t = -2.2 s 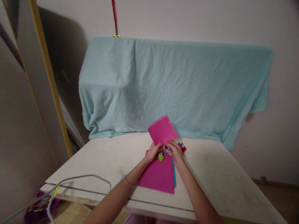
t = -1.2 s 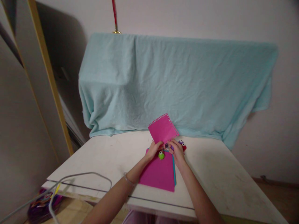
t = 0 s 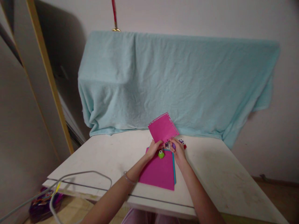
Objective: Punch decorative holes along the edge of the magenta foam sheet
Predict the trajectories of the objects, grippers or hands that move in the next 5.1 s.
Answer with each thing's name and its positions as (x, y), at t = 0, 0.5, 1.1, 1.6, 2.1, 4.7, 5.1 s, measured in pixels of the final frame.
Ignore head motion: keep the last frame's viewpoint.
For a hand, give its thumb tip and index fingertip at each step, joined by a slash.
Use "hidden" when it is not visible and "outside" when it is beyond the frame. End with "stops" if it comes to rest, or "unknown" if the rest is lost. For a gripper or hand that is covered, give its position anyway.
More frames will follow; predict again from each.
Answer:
purple craft punch: (173, 146) (174, 146) (173, 146) (172, 146) (171, 146) (181, 144) (180, 144)
right hand: (171, 139)/(172, 144) (170, 139)/(172, 143) (170, 139)/(172, 143) (169, 139)/(170, 143) (167, 140)/(169, 144) (180, 136)/(180, 139) (178, 136)/(180, 140)

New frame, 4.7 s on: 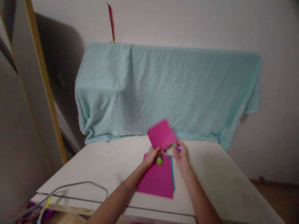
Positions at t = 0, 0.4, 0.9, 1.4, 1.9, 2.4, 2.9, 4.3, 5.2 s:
magenta foam sheet with punched edges: (162, 134) (161, 134) (161, 134) (161, 134) (161, 134) hidden hidden (157, 137) (155, 136)
purple craft punch: (178, 149) (178, 149) (177, 148) (178, 148) (177, 149) (178, 149) (176, 149) (172, 148) (171, 149)
right hand: (177, 141)/(177, 144) (176, 141)/(178, 145) (175, 142)/(177, 146) (176, 141)/(177, 145) (175, 142)/(177, 145) (175, 142)/(177, 145) (173, 142)/(175, 145) (166, 144)/(166, 146) (170, 142)/(167, 144)

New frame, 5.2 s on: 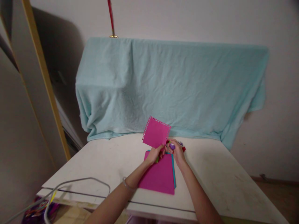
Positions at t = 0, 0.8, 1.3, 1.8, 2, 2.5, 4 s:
purple craft punch: (172, 146) (171, 147) (172, 147) (171, 147) (173, 145) (173, 145) (169, 140)
left hand: (164, 144)/(164, 154) (162, 140)/(165, 143) (157, 137)/(165, 148) (163, 141)/(166, 152) (165, 142)/(167, 145) (163, 142)/(165, 142) (158, 137)/(160, 140)

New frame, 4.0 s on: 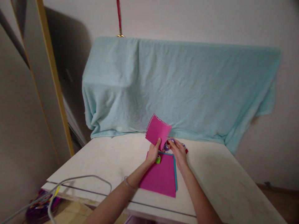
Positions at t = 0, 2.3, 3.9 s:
right hand: (171, 141)/(171, 139) (168, 142)/(169, 145) (168, 142)/(170, 144)

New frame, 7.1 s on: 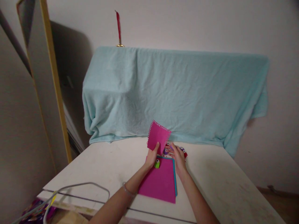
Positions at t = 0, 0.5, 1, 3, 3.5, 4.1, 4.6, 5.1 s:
purple craft punch: (172, 147) (175, 147) (176, 148) (172, 149) (165, 158) (172, 149) (171, 150) (170, 151)
left hand: (158, 141)/(157, 140) (158, 142)/(157, 139) (158, 142)/(158, 140) (160, 144)/(162, 147) unknown
right hand: (172, 144)/(169, 145) (177, 142)/(172, 147) (180, 143)/(172, 149) (174, 143)/(169, 152) (163, 151)/(166, 162) (173, 142)/(169, 151) (172, 144)/(168, 152) (170, 145)/(167, 153)

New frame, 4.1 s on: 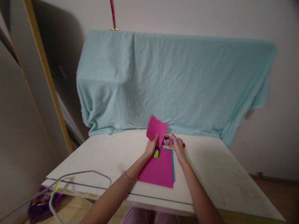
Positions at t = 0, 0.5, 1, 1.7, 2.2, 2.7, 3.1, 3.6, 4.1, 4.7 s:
magenta foam sheet with punched edges: (157, 129) (155, 130) (155, 130) (154, 129) (154, 129) (154, 129) (154, 129) (154, 129) (155, 129) (150, 129)
right hand: (172, 134)/(168, 142) (171, 135)/(167, 143) (169, 136)/(166, 144) (169, 135)/(166, 144) (167, 137)/(166, 144) (166, 137)/(165, 145) (166, 136)/(165, 145) (172, 135)/(168, 144) (173, 135)/(169, 144) (175, 134)/(171, 143)

